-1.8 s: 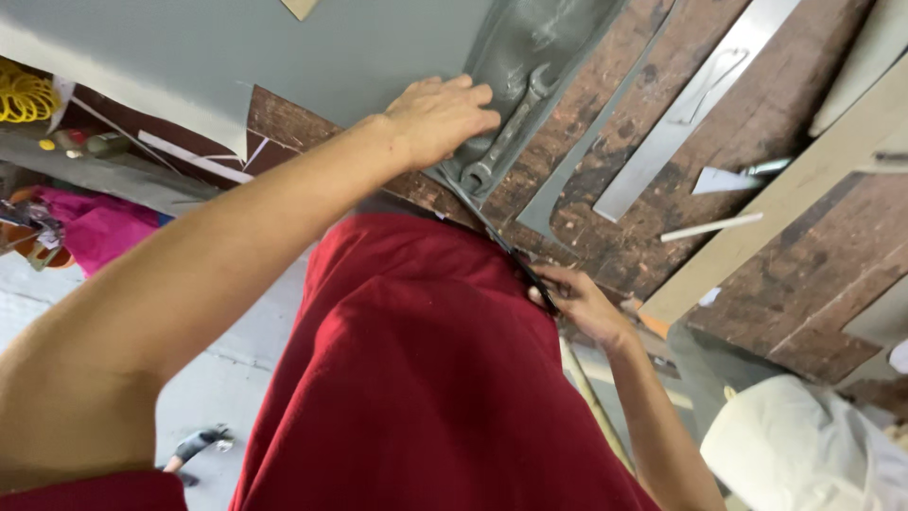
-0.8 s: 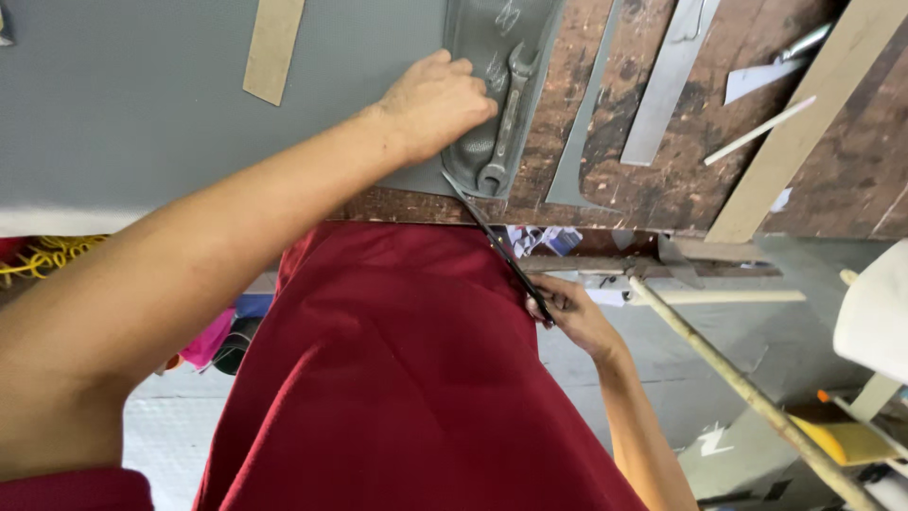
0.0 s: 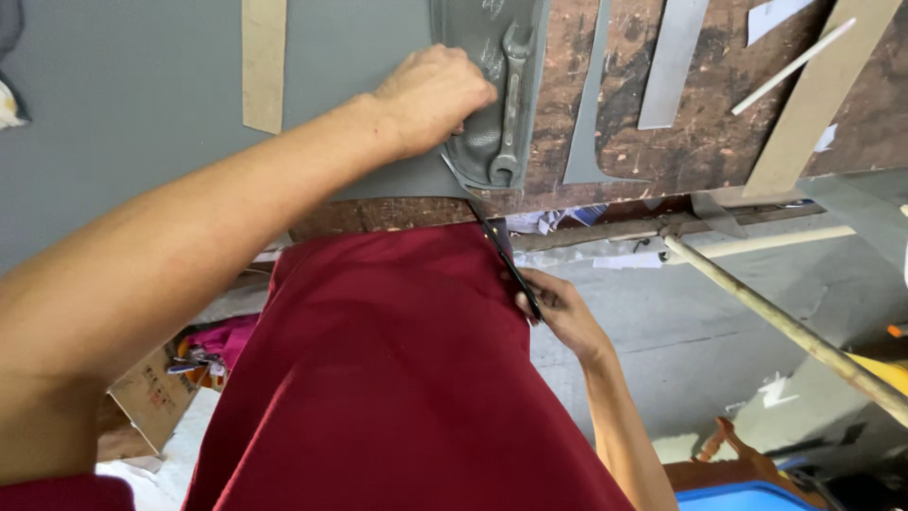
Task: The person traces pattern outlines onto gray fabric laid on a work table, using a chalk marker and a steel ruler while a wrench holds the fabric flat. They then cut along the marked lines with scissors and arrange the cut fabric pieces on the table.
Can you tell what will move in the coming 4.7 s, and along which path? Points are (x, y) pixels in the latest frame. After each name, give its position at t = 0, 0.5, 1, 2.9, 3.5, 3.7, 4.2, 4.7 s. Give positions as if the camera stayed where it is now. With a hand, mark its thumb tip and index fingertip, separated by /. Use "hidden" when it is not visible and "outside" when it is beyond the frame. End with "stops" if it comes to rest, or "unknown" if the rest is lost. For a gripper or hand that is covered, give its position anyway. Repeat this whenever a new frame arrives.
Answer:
black-handled scissors: (494, 238) (477, 244) (459, 236) (436, 174) (425, 127) (426, 126) (432, 37) (427, 26)
left hand: (455, 116)/(471, 107) (447, 108)/(464, 104) (468, 48)/(473, 42) outside outside outside outside outside
right hand: (514, 296)/(504, 278) (486, 297)/(478, 279) (465, 292)/(458, 275) (432, 241)/(423, 222) (424, 204)/(414, 189) (423, 207)/(415, 192) (425, 182)/(418, 172) (415, 153)/(407, 159)

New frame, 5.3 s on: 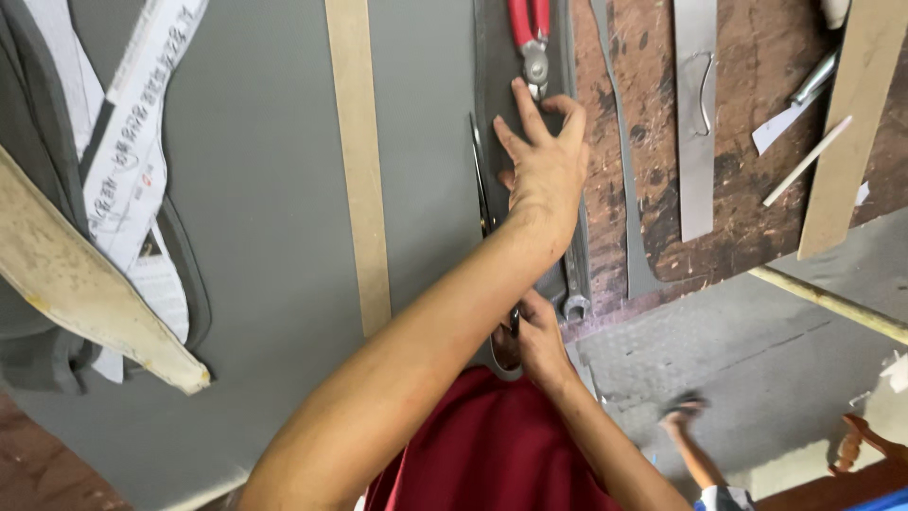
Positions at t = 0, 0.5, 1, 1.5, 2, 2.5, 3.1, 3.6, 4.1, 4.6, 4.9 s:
black-handled scissors: (484, 213) (474, 198) (469, 169) (464, 126) (460, 115) (461, 78) (454, 47) (466, 167) (723, 123) outside outside
left hand: (496, 173)/(558, 130) (493, 173)/(547, 130) (500, 182)/(547, 138) (538, 174)/(547, 142) (551, 181)/(567, 143) (548, 190)/(571, 143) (567, 167)/(574, 131) (572, 157)/(570, 122) outside outside outside
right hand: (500, 306)/(493, 299) (490, 292)/(481, 287) (483, 254)/(476, 235) (465, 217)/(458, 208) (461, 211)/(453, 197) (457, 165)/(444, 157) (451, 140)/(451, 129) (490, 251)/(479, 244) (781, 197)/(749, 173) outside outside

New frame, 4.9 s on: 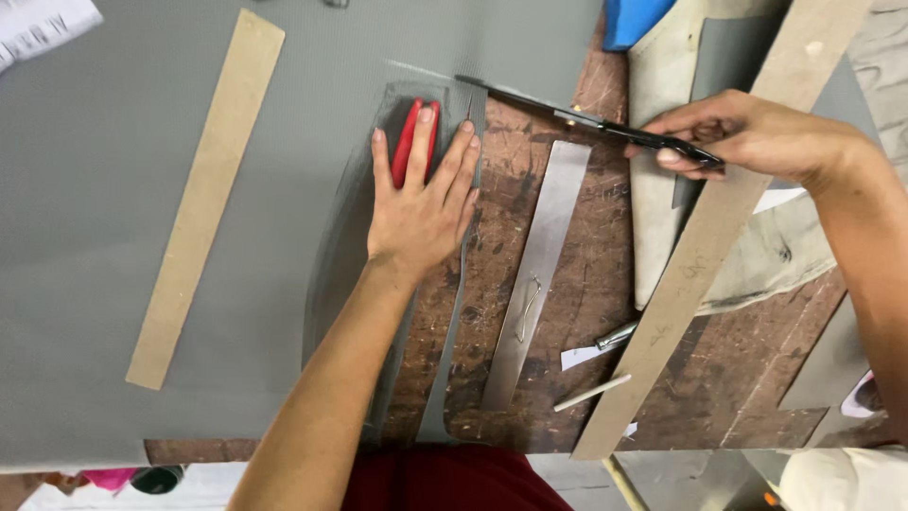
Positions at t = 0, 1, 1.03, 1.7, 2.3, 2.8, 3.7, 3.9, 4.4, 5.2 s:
black-handled scissors: (585, 121) (548, 96) (549, 96) (532, 89) (622, 267) (577, 298) (567, 320) stops
steel wrench: (365, 389) (365, 389) (365, 389) (365, 389) (365, 389) (365, 389) (366, 396) (378, 355) (444, 370) (444, 381)
red-handled pliers: (414, 145) (414, 145) (414, 145) (414, 145) (424, 138) (364, 139) (140, 307) stops
dark gray chalk-marked pattern piece: (355, 263) (355, 263) (355, 263) (355, 263) (355, 263) (355, 263) (355, 263) (355, 263) (380, 285) (399, 330)
gray fabric panel: hidden hidden hidden hidden (416, 290) (416, 290) (416, 290) (416, 290) (333, 260) (355, 286)
left hand: (476, 194)/(473, 140) (482, 195)/(476, 142) (482, 195)/(476, 141) (484, 196)/(479, 141) (436, 202)/(415, 155) (367, 198)/(329, 158) (292, 346)/(266, 315) (342, 342)/(302, 301) (336, 345)/(315, 318) (371, 371)/(361, 333)
right hand: (649, 168)/(633, 159) (630, 144)/(608, 122) (629, 143)/(607, 123) (607, 136)/(588, 121) (621, 343)/(610, 319) (563, 342)/(582, 328) (354, 397)/(399, 361) (359, 384)/(396, 362) (448, 384)/(465, 374) (389, 390)/(412, 342)

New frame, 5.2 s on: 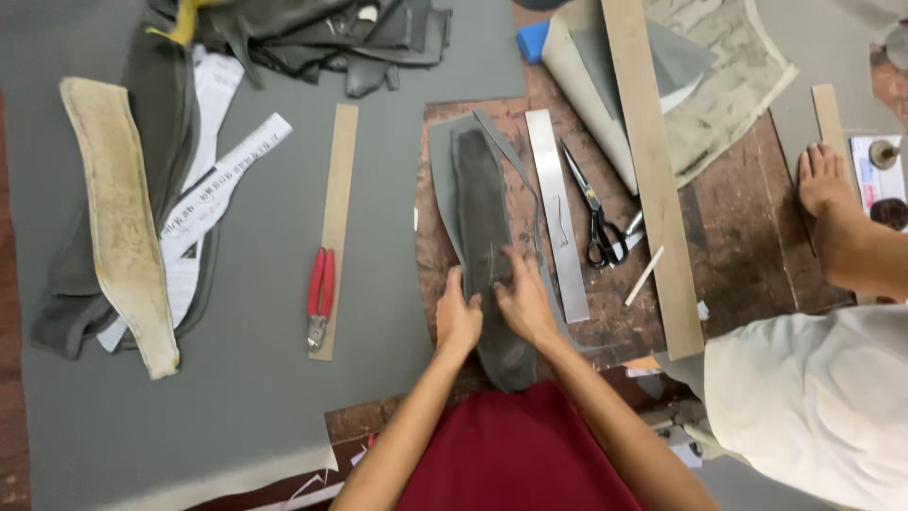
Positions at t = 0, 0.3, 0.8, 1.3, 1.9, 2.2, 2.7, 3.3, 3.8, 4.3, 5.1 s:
dark gray chalk-marked pattern piece: (487, 248) (439, 319) (343, 330) (323, 332) (323, 332) (323, 332) (323, 332) (323, 332) (323, 332) (338, 339) (456, 263)
gray fabric panel: (451, 206) (417, 368) (373, 290) (411, 310) (411, 310) (411, 310) (411, 310) (411, 310) (411, 310) (355, 310) (465, 236)
razor blade: (416, 219) (416, 219) (416, 219) (416, 219) (416, 219) (409, 217) (560, 219) (726, 221) (754, 228) stops
large gray fabric sheet: (270, 234) (270, 234) (270, 234) (270, 234) (270, 234) (270, 234) (312, 179) (335, 163) (317, 197) stops
left hand: (478, 290)/(462, 261) (402, 315)/(438, 282) (325, 264)/(334, 248) (387, 257)/(377, 236) (397, 258)/(381, 229) (393, 257)/(376, 227) (393, 258)/(376, 229) (400, 258)/(394, 238) (312, 271)/(307, 254) (261, 334)/(219, 293) (355, 223)/(350, 188)
right hand: (495, 282)/(498, 237) (500, 298)/(482, 270) (437, 328)/(437, 319) (463, 291)/(460, 284) (429, 240)/(429, 219) (414, 231)/(412, 200) (415, 222)/(411, 193) (731, 217)/(738, 213) (503, 282)/(509, 258) (415, 343)/(424, 302) (542, 312)/(549, 306)

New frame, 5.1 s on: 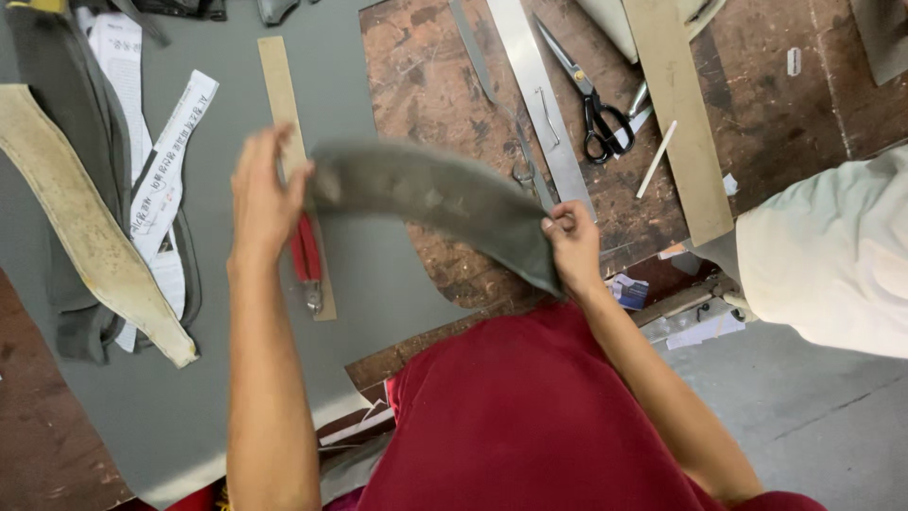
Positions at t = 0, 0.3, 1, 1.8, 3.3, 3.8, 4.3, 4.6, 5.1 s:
dark gray chalk-marked pattern piece: (433, 192) (486, 151) (447, 134) (373, 156) stops
gray fabric panel: (433, 159) (445, 117) (472, 149) stops
white chalk marker: (657, 159) (657, 159) (666, 147) (500, 254) (500, 260) (496, 263) (503, 280) (499, 287) (520, 280)
left hand: (307, 173)/(287, 134) (381, 158)/(370, 127) (433, 225)/(404, 191) (484, 287)/(474, 216) (484, 299)/(483, 223) (483, 299)/(486, 227) (484, 315)/(491, 249) (484, 311)/(490, 242) (440, 276)/(433, 247)
right hand: (543, 223)/(550, 214) (523, 233)/(540, 212) (643, 156)/(669, 155) (508, 264)/(494, 242) (514, 265)/(502, 257) (515, 279)/(499, 264) (517, 291)/(502, 277) (512, 299)/(497, 279) (520, 287)/(521, 272)

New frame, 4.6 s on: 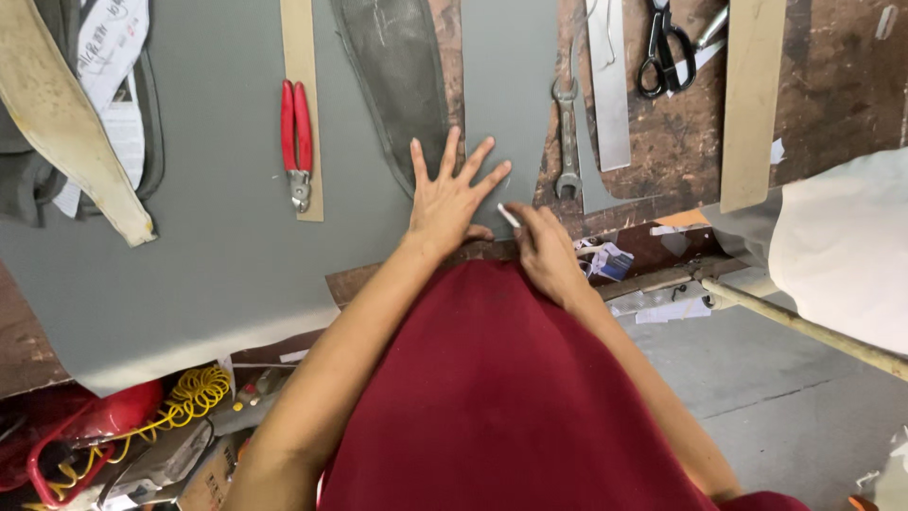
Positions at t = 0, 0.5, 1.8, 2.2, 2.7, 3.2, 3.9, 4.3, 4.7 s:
white chalk marker: (509, 216) (532, 213) (494, 163) (515, 158) (517, 152) (522, 153) (517, 149) (514, 152) (509, 163)
gray pattern piece with beige backing: (60, 106) (60, 106) outside outside outside stops
left hand: (485, 242)/(507, 164) (446, 192)/(445, 156) (97, 114)/(6, 54) outside (53, 87)/(5, 48) (27, 74)/(33, 73) (111, 72)/(90, 59) (222, 131)/(211, 107) (482, 356)/(492, 343)
right hand: (520, 232)/(509, 208) (531, 221)/(535, 205) (484, 168)/(484, 155) (507, 167)/(507, 151) (506, 160)/(510, 154) (507, 160)/(513, 154) (501, 157)/(504, 154) (498, 160)/(502, 155) (508, 165)/(503, 177)

